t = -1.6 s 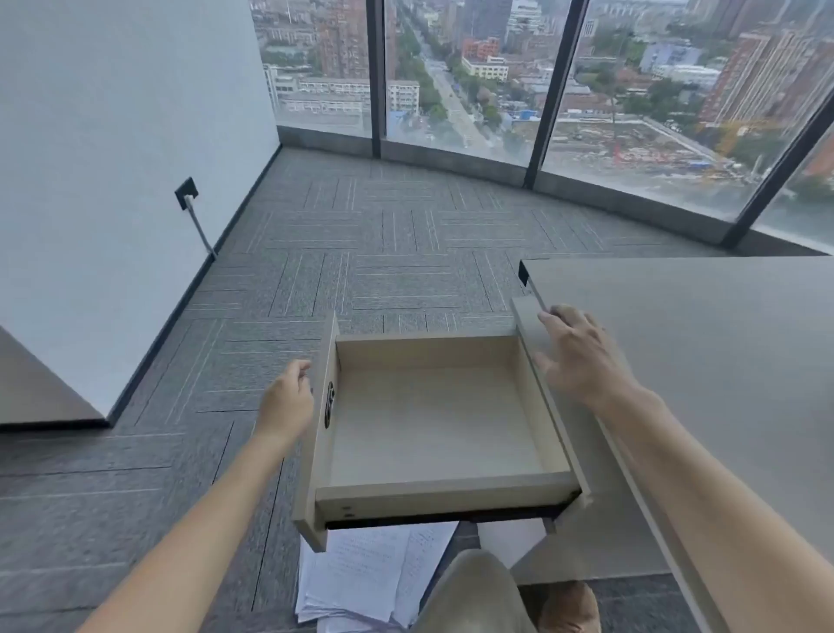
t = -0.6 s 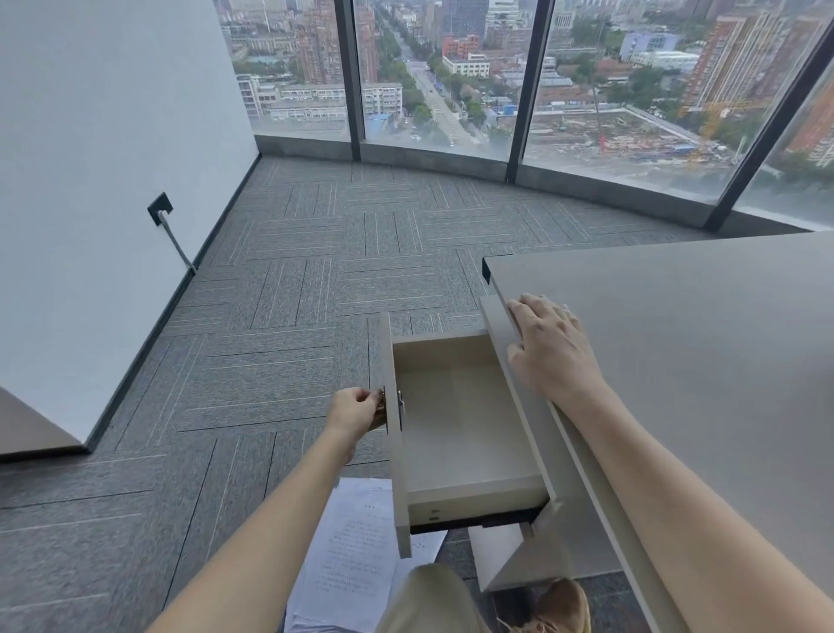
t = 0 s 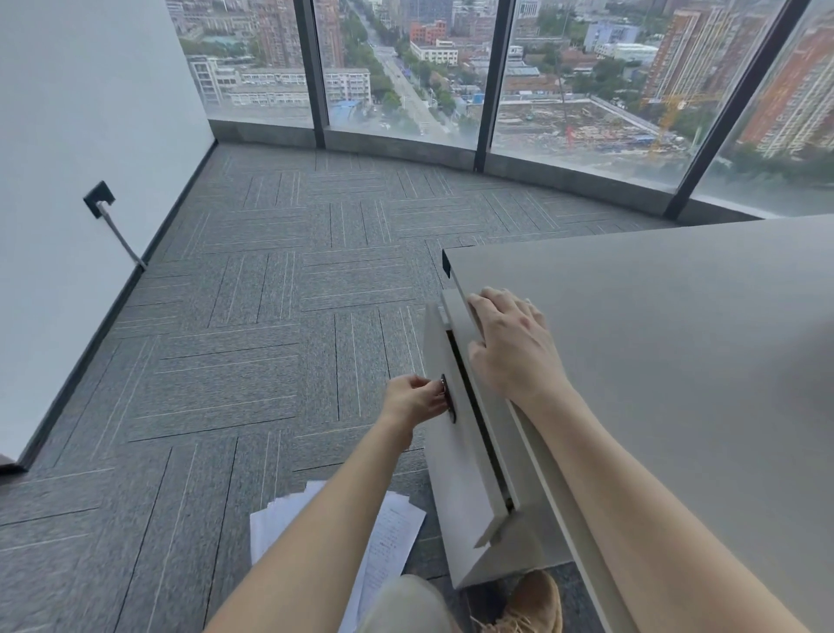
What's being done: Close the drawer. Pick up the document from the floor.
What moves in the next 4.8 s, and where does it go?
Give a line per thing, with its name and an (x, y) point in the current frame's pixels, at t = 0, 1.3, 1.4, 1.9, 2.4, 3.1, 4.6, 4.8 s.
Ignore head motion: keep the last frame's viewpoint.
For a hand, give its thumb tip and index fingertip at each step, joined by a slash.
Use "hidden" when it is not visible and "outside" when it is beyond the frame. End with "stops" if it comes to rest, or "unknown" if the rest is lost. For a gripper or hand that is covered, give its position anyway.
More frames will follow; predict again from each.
beige drawer: (469, 418) (479, 406) (478, 405) (448, 448) (448, 448) (448, 448) hidden hidden
stack of printed papers: (371, 548) (371, 548) (371, 548) (371, 548) (371, 548) (371, 548) (328, 553) (329, 555)
left hand: (443, 383)/(439, 386) (454, 383)/(456, 381) (453, 383)/(455, 382) (402, 394)/(395, 412) (214, 498)/(229, 479) (212, 502)/(215, 503) (265, 565)/(252, 553) (269, 567)/(262, 548)
right hand: (480, 339)/(472, 293) (480, 342)/(471, 296) (479, 342)/(472, 296) (481, 357)/(477, 327) (354, 506)/(360, 438) (303, 479)/(318, 448) (369, 545)/(397, 526) (362, 541)/(386, 522)

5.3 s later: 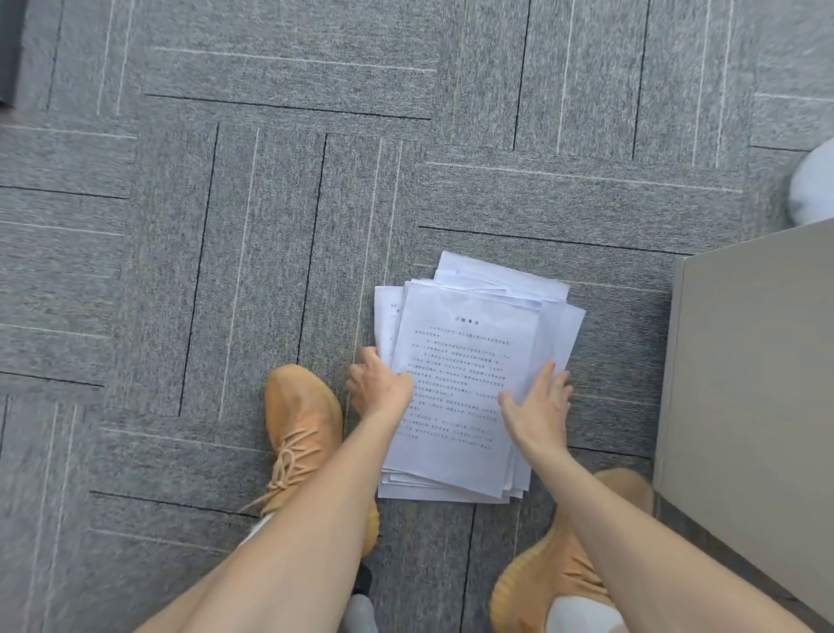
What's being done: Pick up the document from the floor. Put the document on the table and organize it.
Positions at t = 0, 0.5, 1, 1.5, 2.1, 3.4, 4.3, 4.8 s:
stack of printed papers: (465, 378) (463, 390) (463, 395) (466, 346) hidden hidden hidden hidden
left hand: (400, 378)/(375, 356) (412, 402)/(389, 383) (422, 404)/(418, 377) (388, 329)/(382, 288) unknown
right hand: (504, 393)/(553, 365) (509, 407)/(542, 391) (516, 410)/(520, 403) (543, 353)/(538, 345) unknown

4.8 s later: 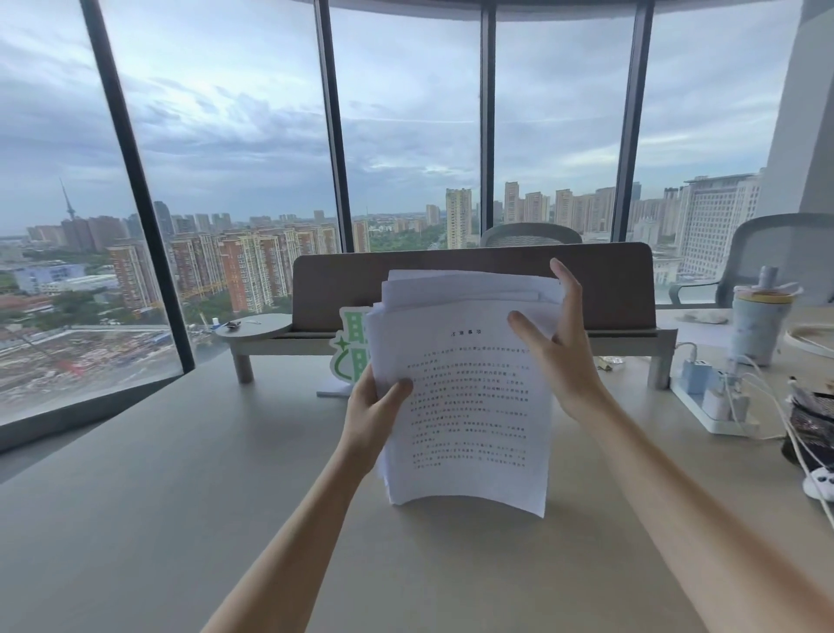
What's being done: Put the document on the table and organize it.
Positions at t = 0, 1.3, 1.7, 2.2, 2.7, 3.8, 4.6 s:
stack of printed papers: (464, 395) (464, 397) (466, 390) (459, 390) (400, 417) (218, 431) (205, 422)
left hand: (410, 388)/(411, 365) (434, 410)/(418, 393) (435, 423)/(436, 421) (428, 444)/(431, 444) (358, 438)/(371, 444) (155, 444)/(160, 438) (140, 434)/(143, 436)
right hand: (509, 313)/(548, 260) (495, 377)/(508, 367) (491, 403)/(493, 399) (485, 424)/(480, 421) (460, 421)/(441, 425) (260, 422)/(263, 416) (235, 415)/(245, 414)

